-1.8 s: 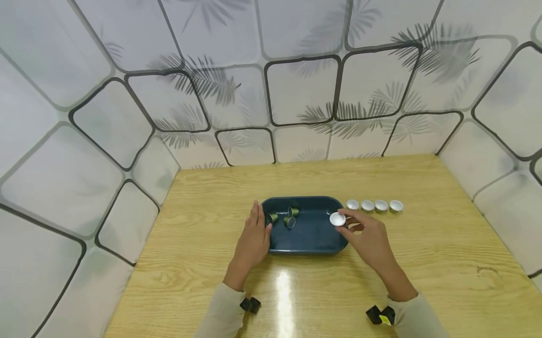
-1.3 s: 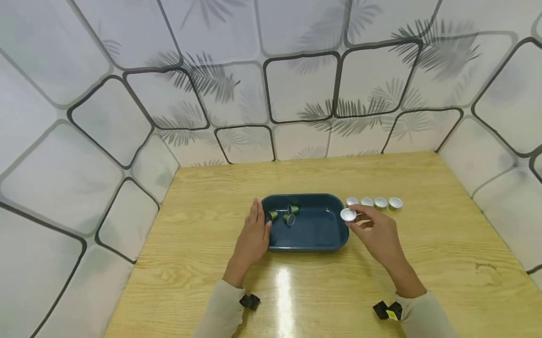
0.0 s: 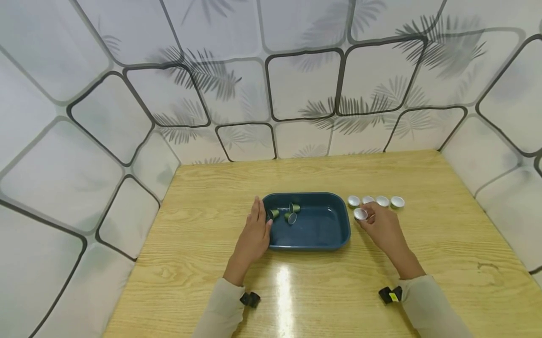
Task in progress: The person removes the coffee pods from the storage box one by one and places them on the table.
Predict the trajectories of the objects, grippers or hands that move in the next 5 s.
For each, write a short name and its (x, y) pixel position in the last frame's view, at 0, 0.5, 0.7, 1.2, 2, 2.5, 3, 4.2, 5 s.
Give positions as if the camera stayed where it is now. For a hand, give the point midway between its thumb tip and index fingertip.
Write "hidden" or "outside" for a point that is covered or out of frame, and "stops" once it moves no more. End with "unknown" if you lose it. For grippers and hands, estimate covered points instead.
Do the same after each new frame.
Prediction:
right hand: (360, 214) (359, 215) (359, 215) (357, 214) (361, 216) (364, 213) (348, 212) (308, 221) (294, 216)

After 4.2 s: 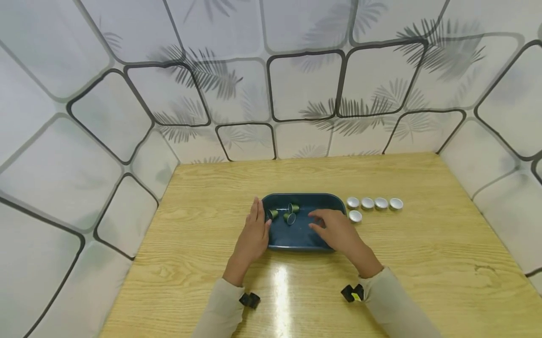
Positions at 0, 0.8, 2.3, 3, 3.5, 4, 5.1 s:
green coffee pod with silver lid: (290, 219) (290, 219) (289, 224) (291, 228) (292, 232) (294, 229) (304, 225)
right hand: (308, 221) (294, 217) (287, 224) (287, 229) (287, 234) (291, 229) (302, 225)

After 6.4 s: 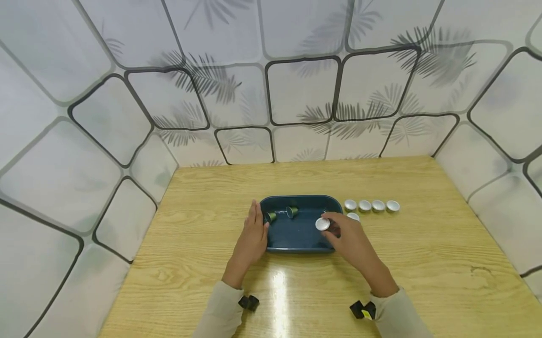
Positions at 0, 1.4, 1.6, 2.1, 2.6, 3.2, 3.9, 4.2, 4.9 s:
green coffee pod with silver lid: (323, 223) (355, 224) (360, 224) (371, 223) (372, 220) (371, 219) stops
right hand: (322, 225) (353, 224) (358, 224) (368, 224) (371, 221) (371, 221) (370, 218) (368, 219) (376, 221)

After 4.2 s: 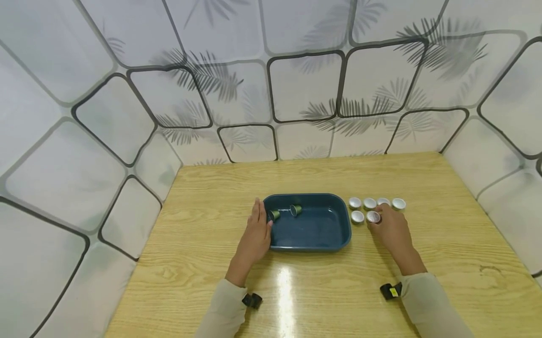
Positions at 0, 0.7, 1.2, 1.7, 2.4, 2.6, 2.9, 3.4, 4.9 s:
right hand: (373, 218) (381, 220) (366, 209) (340, 205) (310, 212) (304, 212) (300, 211) (294, 212) (299, 222)

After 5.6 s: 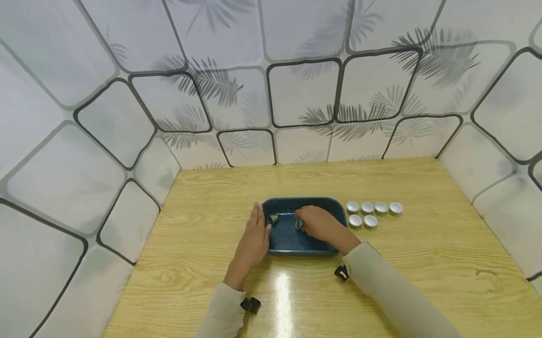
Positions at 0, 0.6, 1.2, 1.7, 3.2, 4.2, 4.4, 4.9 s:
green coffee pod with silver lid: (300, 224) (306, 225) (312, 227) (320, 228) (352, 234) (381, 230) (386, 226) (391, 223)
right hand: (298, 225) (303, 225) (311, 229) (318, 230) (349, 234) (378, 229) (381, 227) (386, 223)

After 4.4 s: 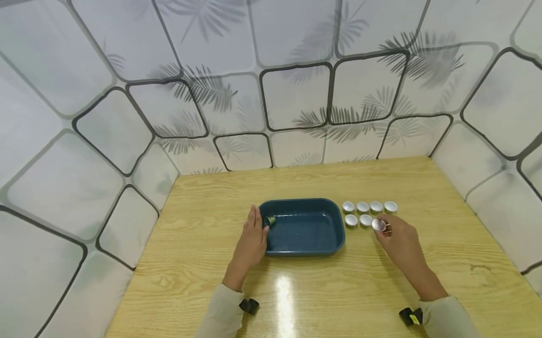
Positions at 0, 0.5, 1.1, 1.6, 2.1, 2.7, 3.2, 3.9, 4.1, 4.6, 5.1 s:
right hand: (376, 226) (380, 222) (380, 223) (379, 224) (378, 222) (378, 222) (383, 225) (374, 221) (364, 218) (347, 215) (324, 219)

